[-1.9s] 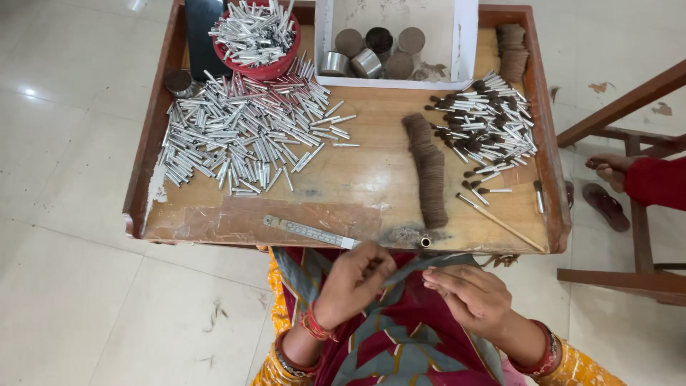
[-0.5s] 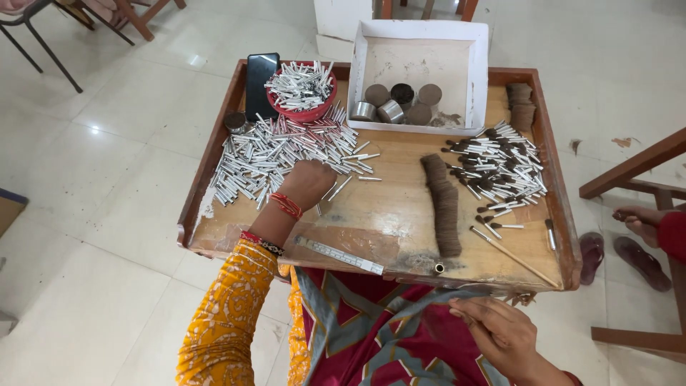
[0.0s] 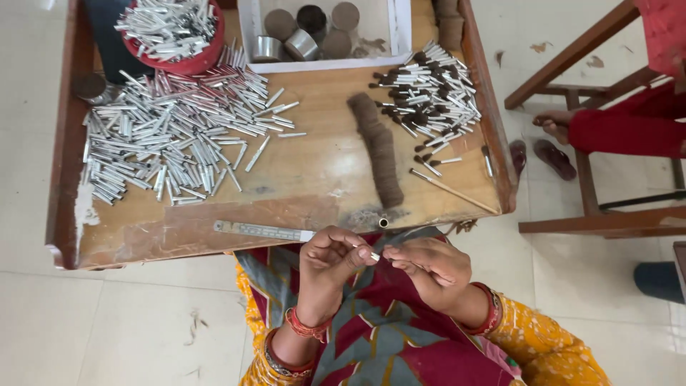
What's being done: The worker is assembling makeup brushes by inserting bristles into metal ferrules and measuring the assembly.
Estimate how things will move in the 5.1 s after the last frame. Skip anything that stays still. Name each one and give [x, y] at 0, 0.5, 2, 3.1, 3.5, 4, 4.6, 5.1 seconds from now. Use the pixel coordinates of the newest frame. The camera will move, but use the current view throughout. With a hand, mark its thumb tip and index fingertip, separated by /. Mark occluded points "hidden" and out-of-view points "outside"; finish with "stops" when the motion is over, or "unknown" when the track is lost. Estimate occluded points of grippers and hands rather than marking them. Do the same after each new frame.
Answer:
silver metal ferrule: [373, 256] [383, 262] [377, 260] [378, 257] [372, 248] [334, 225] [350, 233] [353, 222]
thin wooden stick with metal tip: [454, 192] [454, 192] [454, 192] [454, 192] [454, 192] [440, 193] [406, 248] [438, 200]
left hand: [365, 250]/[360, 242] [372, 253]/[370, 253] [369, 259]/[363, 252] [369, 259]/[364, 255] [373, 257]/[369, 244] [333, 229]/[330, 221] [353, 237]/[347, 232] [358, 238]/[353, 228]
right hand: [401, 258]/[397, 249] [400, 265]/[395, 253] [385, 277]/[387, 228] [382, 279]/[384, 244] [384, 261]/[388, 247] [440, 206]/[433, 188] [412, 257]/[390, 240] [432, 201]/[427, 190]

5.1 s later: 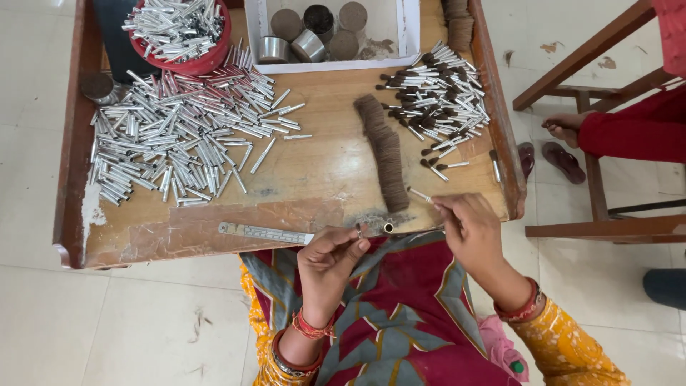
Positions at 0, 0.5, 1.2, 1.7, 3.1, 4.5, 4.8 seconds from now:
silver metal ferrule: [358, 229] [387, 251] [388, 258] [376, 260] [345, 238] hidden hidden
small tuft of brown bristles: hidden hidden hidden [380, 266] [332, 237] hidden hidden
thin wooden stick with metal tip: [445, 208] [459, 194] stops
left hand: [363, 245]/[358, 236] [387, 261]/[382, 252] [392, 266]/[387, 255] [374, 286]/[381, 276] [302, 249]/[294, 234] [393, 207]/[390, 189] [392, 206]/[390, 190]
right hand: [439, 209]/[434, 198] [393, 253]/[389, 240] [395, 252]/[397, 250] [384, 269]/[383, 264] [359, 246]/[351, 236] [404, 208]/[407, 199] [405, 208]/[406, 198]

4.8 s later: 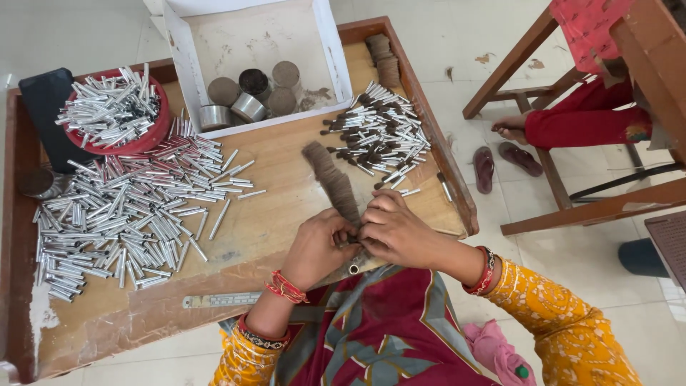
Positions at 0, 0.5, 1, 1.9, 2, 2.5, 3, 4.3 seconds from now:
small tuft of brown bristles: hidden [359, 247] [364, 263] [371, 307] [375, 309] [370, 307] [367, 262] [352, 278]
left hand: [355, 249]/[350, 233] [354, 250]/[351, 239] [328, 250]/[324, 239] [358, 306]/[360, 306] [362, 309]/[363, 311] [363, 309]/[366, 310] [353, 273]/[350, 259] [352, 289]/[333, 256]
right hand: [367, 249]/[366, 239] [371, 249]/[369, 238] [375, 270]/[371, 260] [371, 312]/[367, 296] [374, 322]/[367, 292] [386, 307]/[380, 300] [378, 265]/[371, 259] [365, 290]/[351, 271]

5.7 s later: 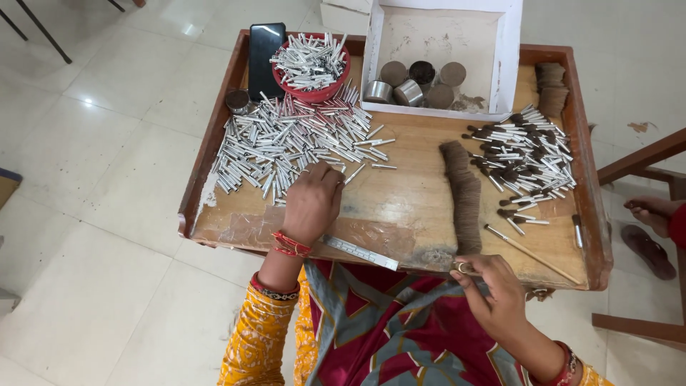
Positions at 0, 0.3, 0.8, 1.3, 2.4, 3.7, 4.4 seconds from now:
small brass shaping cup: [463, 267] [465, 267] [463, 268] [460, 269] [452, 264] stops
small tuft of brown bristles: [463, 266] [465, 266] [463, 267] [460, 269] [451, 264] [448, 308] [458, 319]
left hand: [338, 186]/[337, 184] [349, 186]/[350, 182] [391, 221]/[385, 207] [453, 279]/[444, 261] [442, 273]/[441, 259] [443, 309]/[447, 311] [443, 315]/[443, 317]
right hand: [456, 274]/[461, 259] [457, 273]/[463, 257] [457, 275]/[460, 261] [463, 277]/[460, 258] [453, 276]/[450, 253] [464, 312]/[459, 302] [457, 330]/[456, 309]

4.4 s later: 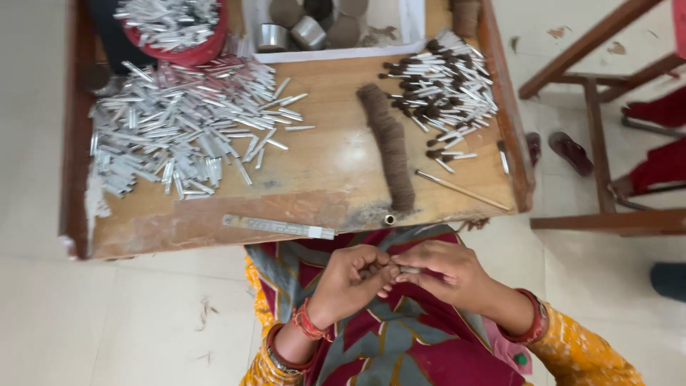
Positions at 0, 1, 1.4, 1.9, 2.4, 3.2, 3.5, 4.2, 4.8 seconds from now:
small tuft of brown bristles: [405, 269] hidden hidden [390, 259] hidden hidden hidden hidden hidden
silver metal ferrule: hidden hidden [358, 242] [385, 259] [385, 262] [370, 255] [370, 256] [373, 262] [367, 260]
left hand: [390, 269]/[391, 270] [186, 200]/[183, 198] [358, 254]/[361, 236] [371, 252]/[369, 248] [373, 255]/[372, 249] [354, 259]/[352, 254] [356, 260]/[354, 255] stops
right hand: [405, 280]/[401, 261] [404, 260]/[395, 248] [405, 255]/[398, 247] [404, 264]/[397, 255] [398, 264]/[392, 253] [388, 262]/[375, 246] [389, 263]/[372, 246] [387, 267]/[375, 251] [388, 266]/[380, 248]

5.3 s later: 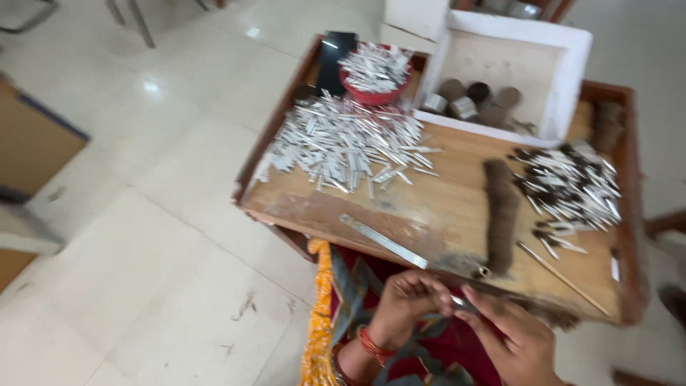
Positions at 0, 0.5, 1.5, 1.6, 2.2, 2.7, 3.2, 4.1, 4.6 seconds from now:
thin wooden stick with metal tip: [563, 279] [563, 279] [526, 307] [512, 309] [504, 309] [561, 271] stops
small tuft of brown bristles: [467, 307] [477, 296] hidden hidden hidden hidden hidden hidden hidden
silver metal ferrule: [457, 301] [466, 293] [453, 259] [454, 261] [459, 269] [469, 275] [478, 291] [472, 304] [449, 291]
left hand: [443, 297]/[442, 291] [451, 289]/[450, 287] [450, 262]/[450, 257] [452, 263]/[452, 258] [458, 275]/[452, 267] [467, 286]/[465, 275] [479, 302]/[473, 294] [469, 316]/[469, 302] [439, 323]/[451, 306]
right hand: [468, 319]/[471, 291] [464, 320]/[487, 282] [523, 314]/[514, 289] [511, 316]/[502, 291] [504, 315]/[495, 290] [524, 273]/[526, 260] [487, 293]/[489, 290] [483, 302]/[482, 297] [451, 301]/[454, 301]

